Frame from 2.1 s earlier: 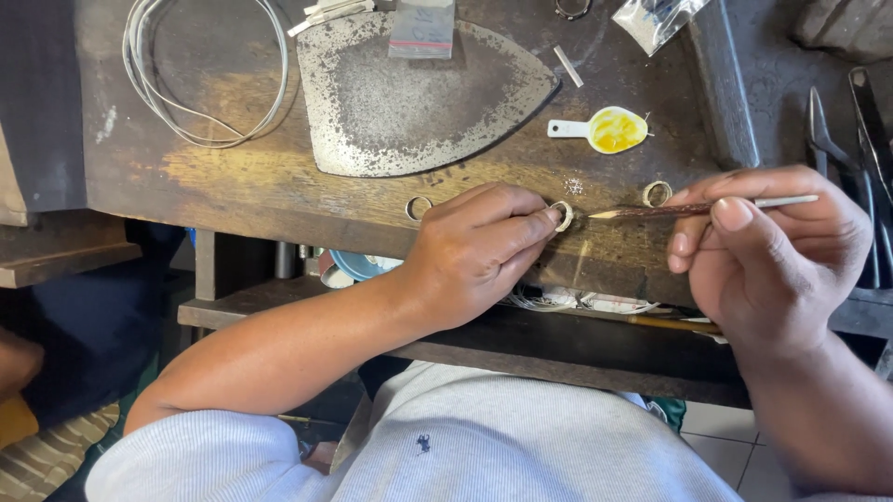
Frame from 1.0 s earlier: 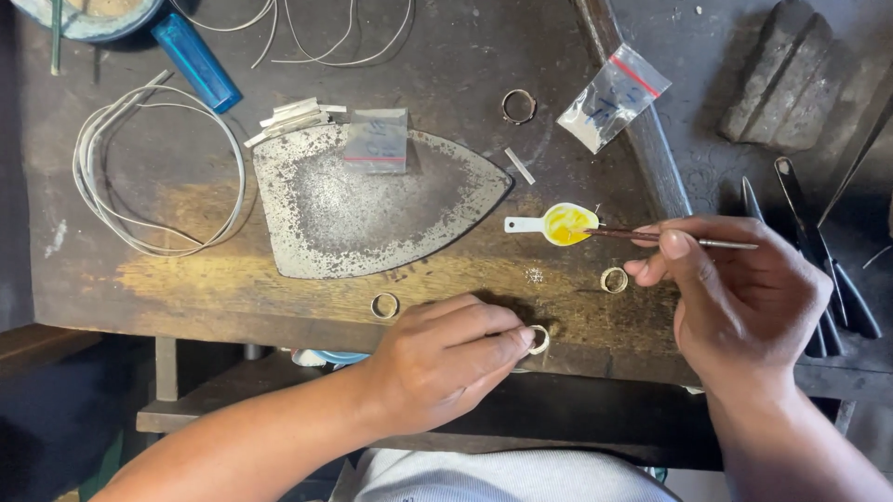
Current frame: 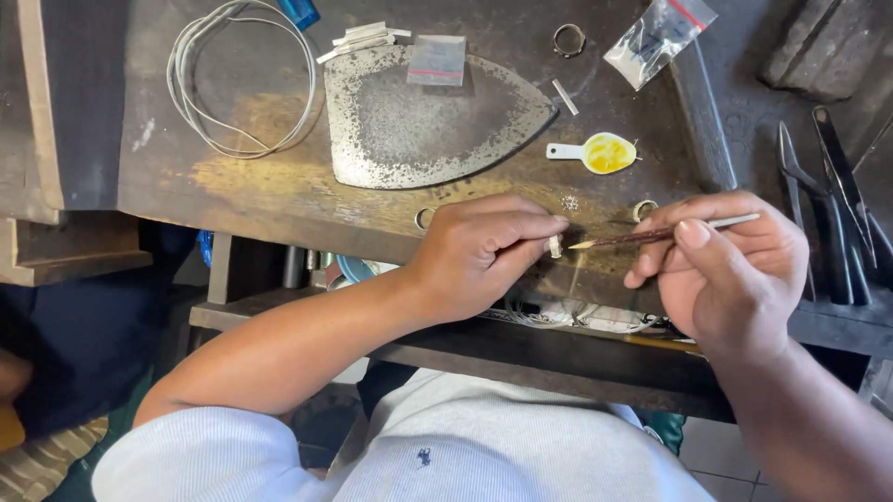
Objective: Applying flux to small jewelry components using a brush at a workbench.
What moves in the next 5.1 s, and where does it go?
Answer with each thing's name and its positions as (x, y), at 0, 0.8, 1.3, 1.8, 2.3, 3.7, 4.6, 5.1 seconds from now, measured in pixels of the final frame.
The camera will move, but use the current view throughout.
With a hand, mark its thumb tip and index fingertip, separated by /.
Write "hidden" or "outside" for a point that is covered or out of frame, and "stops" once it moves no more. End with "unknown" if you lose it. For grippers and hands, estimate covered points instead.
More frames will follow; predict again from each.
thin brown brush with a white end: (664, 233) (653, 234) (690, 212) (659, 205) (661, 206) (683, 217) (659, 227) (657, 230)
pale silver ring: (555, 244) (554, 244) (561, 237) (568, 245) (570, 231) (562, 225) stops
left hand: (546, 236)/(564, 229) (546, 233)/(564, 225) (553, 236)/(556, 226) (562, 249)/(556, 252) (565, 243)/(561, 236) (559, 240)/(558, 238) stops
right hand: (684, 230)/(668, 229) (666, 236)/(652, 228) (701, 204)/(691, 205) (663, 200)/(660, 201) (664, 206)/(658, 197) (694, 215)/(685, 215) (667, 231)/(659, 218) (667, 232)/(659, 219)

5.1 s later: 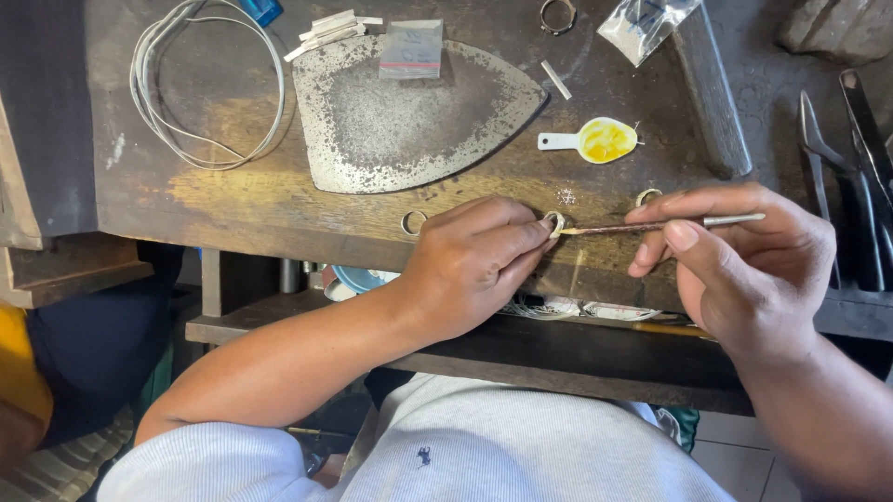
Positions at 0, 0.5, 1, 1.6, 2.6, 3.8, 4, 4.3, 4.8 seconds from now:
thin brown brush with a white end: (661, 226) (663, 226) (683, 213) (665, 222) (683, 197) (664, 224) (662, 225) (672, 220) (685, 215)
pale silver ring: (553, 224) (552, 224) (553, 222) (553, 223) (555, 224) (553, 221) (553, 222) (554, 223) (560, 246)
left hand: (551, 237)/(548, 238) (549, 237)/(550, 238) (550, 233)/(547, 236) (548, 234)/(549, 238) (554, 235)/(548, 239) (550, 235)/(547, 235) (552, 235)/(548, 235) (550, 236)/(548, 237) (555, 259)/(556, 255)
right hand: (672, 229)/(663, 213) (672, 229)/(666, 213) (698, 213)/(690, 209) (677, 223)/(669, 211) (691, 191)/(688, 187) (672, 228)/(665, 209) (668, 228)/(665, 209) (686, 226)/(674, 210) (701, 212)/(689, 211)

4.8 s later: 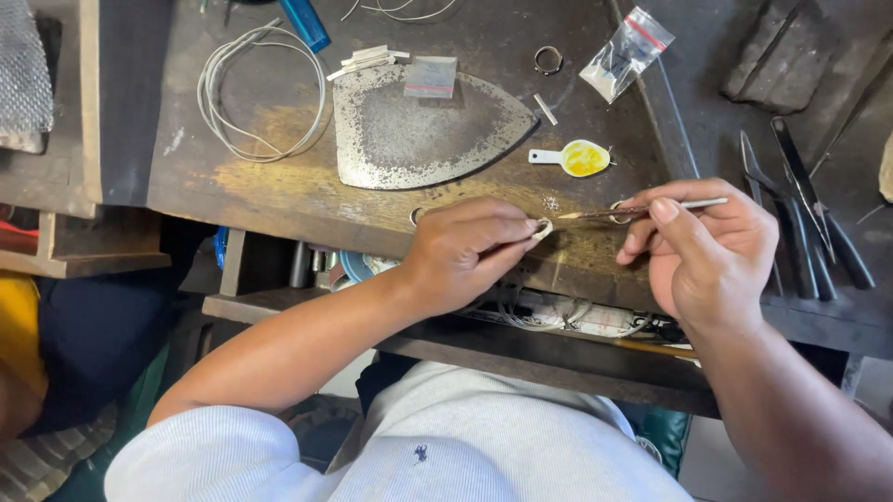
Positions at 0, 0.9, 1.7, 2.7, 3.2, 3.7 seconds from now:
pale silver ring: (541, 229) (531, 240) (537, 211) stops
left hand: (537, 241)/(538, 234) (536, 250)/(532, 247) (540, 220)/(535, 222) stops

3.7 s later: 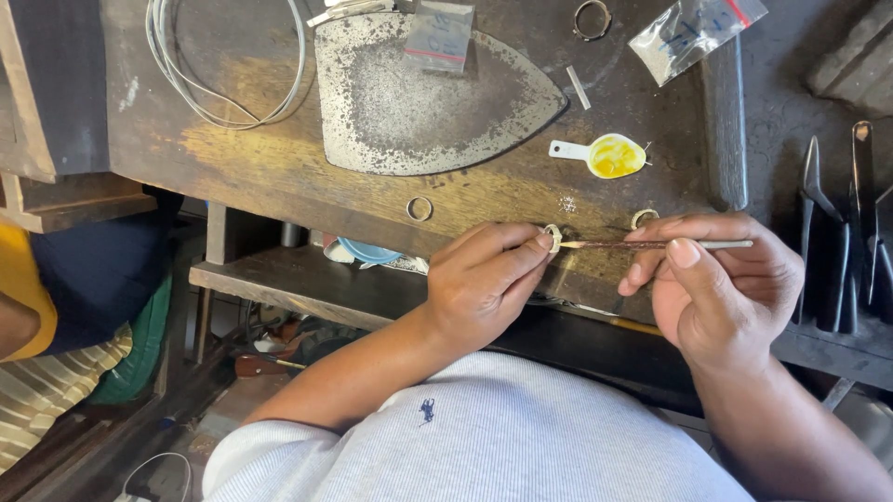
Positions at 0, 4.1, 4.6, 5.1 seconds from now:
pale silver ring: (551, 238) (542, 260) (547, 266) (570, 264)
left hand: (550, 244)/(549, 246) (545, 270)/(546, 277) (547, 275)/(549, 281) (570, 273)/(567, 273)

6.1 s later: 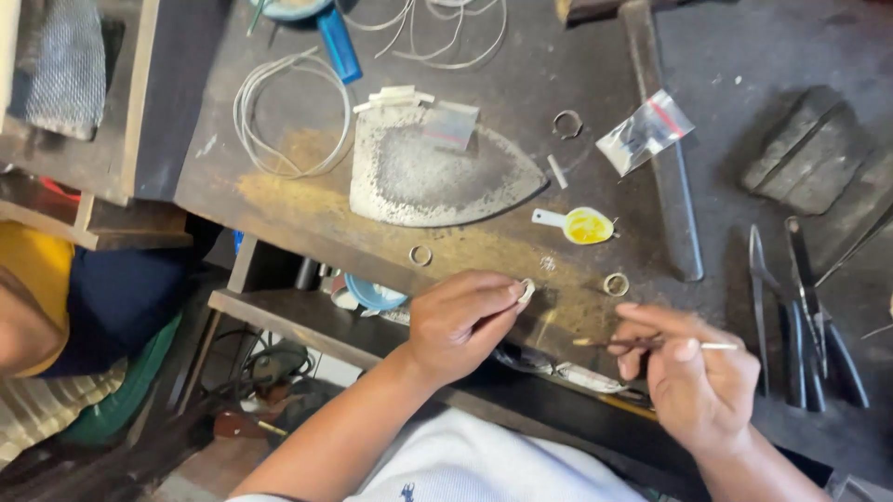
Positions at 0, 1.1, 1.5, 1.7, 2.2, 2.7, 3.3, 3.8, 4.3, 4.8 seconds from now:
thin brown brush with a white end: (656, 344) (785, 300) (708, 245) (706, 238) (693, 231) (678, 235) (667, 236) (663, 236) (671, 234) (674, 307)
pale silver ring: (525, 290) (523, 299) (529, 297) (530, 293) (530, 294) (531, 293) (531, 294) (533, 293) (533, 295) (516, 329)
left hand: (522, 303)/(517, 301) (517, 310)/(514, 304) (521, 303)/(518, 297) (524, 300)/(522, 294) (524, 299)/(522, 293) (523, 297)/(521, 294) (523, 300)/(523, 295) (526, 300)/(525, 294) (526, 301)/(524, 294) (511, 336)/(510, 330)
right hand: (676, 341)/(628, 314) (779, 314)/(743, 279) (699, 239)/(705, 233) (709, 230)/(704, 231) (691, 218)/(689, 226) (675, 222)/(677, 229) (663, 222)/(662, 230) (658, 223)/(659, 228) (666, 220)/(666, 226) (670, 292)/(674, 294)

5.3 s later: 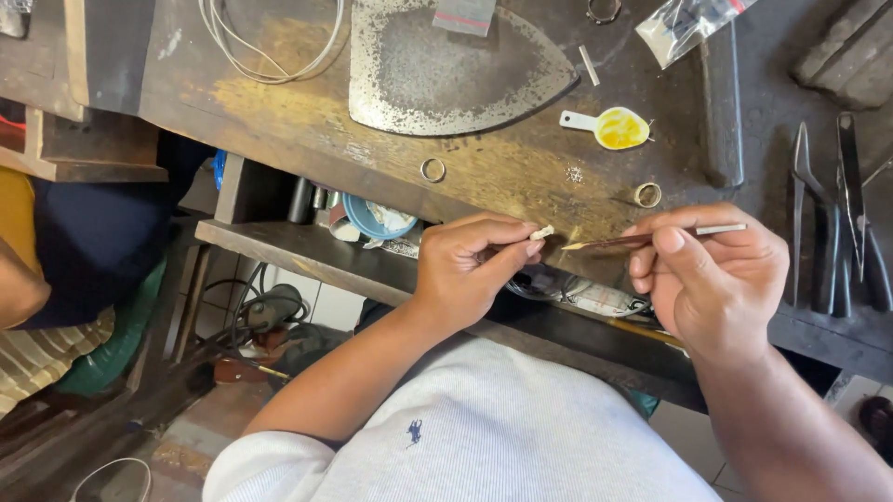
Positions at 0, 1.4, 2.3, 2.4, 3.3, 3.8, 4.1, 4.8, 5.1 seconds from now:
thin brown brush with a white end: (653, 237) (657, 226) (715, 120) (713, 122) (681, 205) (641, 223) (637, 222) (733, 160) (716, 116)
left hand: (536, 245)/(536, 237) (541, 242)/(541, 238) (547, 231)/(544, 221) (546, 232)/(545, 220) (535, 229)/(537, 223) (537, 236)/(538, 229) (539, 236)/(538, 229) (541, 234)/(544, 226) (545, 228)/(547, 223)
right hand: (662, 234)/(656, 237) (666, 224)/(658, 217) (701, 109)/(711, 110) (701, 109)/(710, 110) (690, 199)/(694, 197) (646, 222)/(644, 219) (636, 220)/(636, 217) (732, 157)/(730, 155) (715, 104)/(710, 115)

